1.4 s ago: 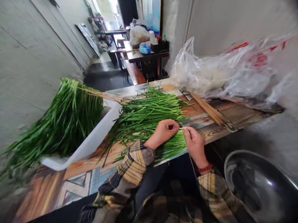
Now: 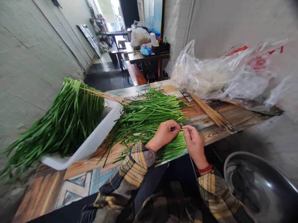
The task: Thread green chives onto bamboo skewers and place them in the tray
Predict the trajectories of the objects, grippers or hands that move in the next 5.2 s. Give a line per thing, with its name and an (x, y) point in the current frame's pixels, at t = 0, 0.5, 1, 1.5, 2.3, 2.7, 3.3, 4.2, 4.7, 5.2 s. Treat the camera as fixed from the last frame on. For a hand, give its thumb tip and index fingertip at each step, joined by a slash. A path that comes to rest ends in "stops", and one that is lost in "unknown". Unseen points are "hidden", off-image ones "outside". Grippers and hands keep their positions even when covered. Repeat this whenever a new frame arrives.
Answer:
bamboo skewer full of green chives: (171, 147) (172, 148) (173, 147) (174, 142) (169, 136) (169, 142) (163, 148) (158, 139) (18, 126) (61, 118)
left hand: (177, 129)/(180, 132) (178, 130)/(180, 133) (182, 132)/(182, 134) (181, 129)/(176, 134) (169, 114)/(164, 125) (171, 118)/(170, 121) (193, 128)/(188, 127) (162, 177)/(169, 150) (32, 140)/(55, 136) (59, 111)/(47, 106)
right hand: (186, 131)/(183, 129) (187, 131)/(183, 128) (188, 131)/(182, 130) (196, 133)/(189, 127) (198, 126)/(189, 127) (201, 124)/(194, 130) (195, 126)/(190, 128) (188, 119)/(185, 117) (172, 114)/(171, 98) (174, 127)/(173, 116)

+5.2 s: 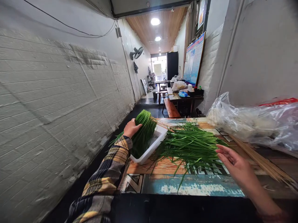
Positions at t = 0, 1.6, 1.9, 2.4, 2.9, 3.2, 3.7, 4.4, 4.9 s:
thin bamboo skewer: hidden (270, 159) (273, 163) outside (276, 182) (248, 184) (243, 200) stops
green chive stalk: hidden hidden hidden hidden hidden hidden hidden (209, 147) (210, 154)
left hand: (143, 125)/(138, 121) (226, 160)/(225, 159) (225, 162)/(226, 162) (225, 161)/(227, 161) (247, 185)/(250, 195) (252, 193)/(259, 203) (209, 147)/(211, 148) (217, 150)/(218, 151) (218, 155)/(220, 157)
right hand: (220, 154)/(218, 146) outside outside outside outside (273, 162)/(274, 162) (229, 164)/(226, 158) (227, 162)/(222, 157) (226, 163)/(220, 158)

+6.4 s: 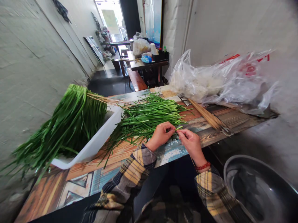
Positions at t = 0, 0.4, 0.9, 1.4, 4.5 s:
thin bamboo skewer: (192, 161) (190, 160) (190, 162) (190, 164) (194, 155)
green chive stalk: (167, 131) (166, 129) (169, 131) (169, 132) (172, 128)
left hand: (174, 130)/(176, 133) (173, 128)/(175, 130) (174, 131)/(177, 132) (173, 130)/(175, 131) (179, 129)/(180, 128)
right hand: (179, 132)/(177, 133) (178, 133)/(178, 124) (178, 132)/(179, 130) (178, 132)/(177, 127) (243, 125)/(243, 122)

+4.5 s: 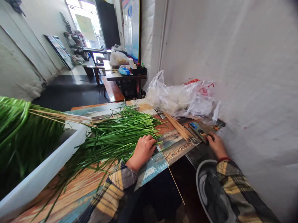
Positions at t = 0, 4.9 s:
right hand: (207, 135)/(206, 132) (202, 131)/(204, 127)

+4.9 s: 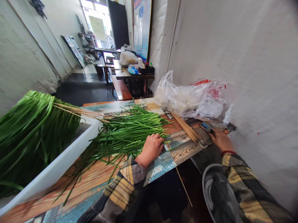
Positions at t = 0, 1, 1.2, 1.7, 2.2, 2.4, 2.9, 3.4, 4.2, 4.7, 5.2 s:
thin bamboo skewer: (178, 173) (178, 173) (178, 173) (166, 176) (176, 178) (175, 178) (173, 181) (173, 180) (175, 178) stops
green chive stalk: (157, 144) (157, 144) (157, 145) (155, 144) (157, 145) (158, 146) (152, 148) (153, 149) hidden hidden hidden
green chive stalk: hidden hidden hidden hidden hidden hidden (125, 141) (125, 140) (149, 145) stops
left hand: (163, 145)/(164, 144) (163, 145)/(164, 144) (162, 144)/(163, 145) (159, 143)/(162, 142) (161, 145)/(164, 144) (162, 148)/(165, 147) (135, 141)/(137, 141) (136, 139)/(136, 140) (159, 144)/(159, 145) stops
right hand: (211, 133)/(212, 129) (210, 131)/(214, 126) (204, 133)/(207, 127) (164, 145)/(164, 145) (166, 147)/(166, 141) (165, 148)/(165, 144) (164, 146)/(163, 144) (160, 148)/(159, 147) (163, 149)/(161, 146) stops

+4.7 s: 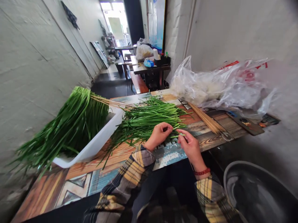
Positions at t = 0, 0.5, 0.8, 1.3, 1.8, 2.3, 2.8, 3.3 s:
green chive stalk: (164, 130) (165, 131) (166, 131) (165, 131) (165, 131) (166, 132) (168, 135) (169, 135)
left hand: (173, 129)/(173, 130) (174, 130)/(174, 132) (175, 130)/(175, 131) (174, 131)/(174, 132) (174, 131)/(174, 133) (173, 132)/(174, 134) (176, 134)/(177, 136) (178, 135)/(176, 142)

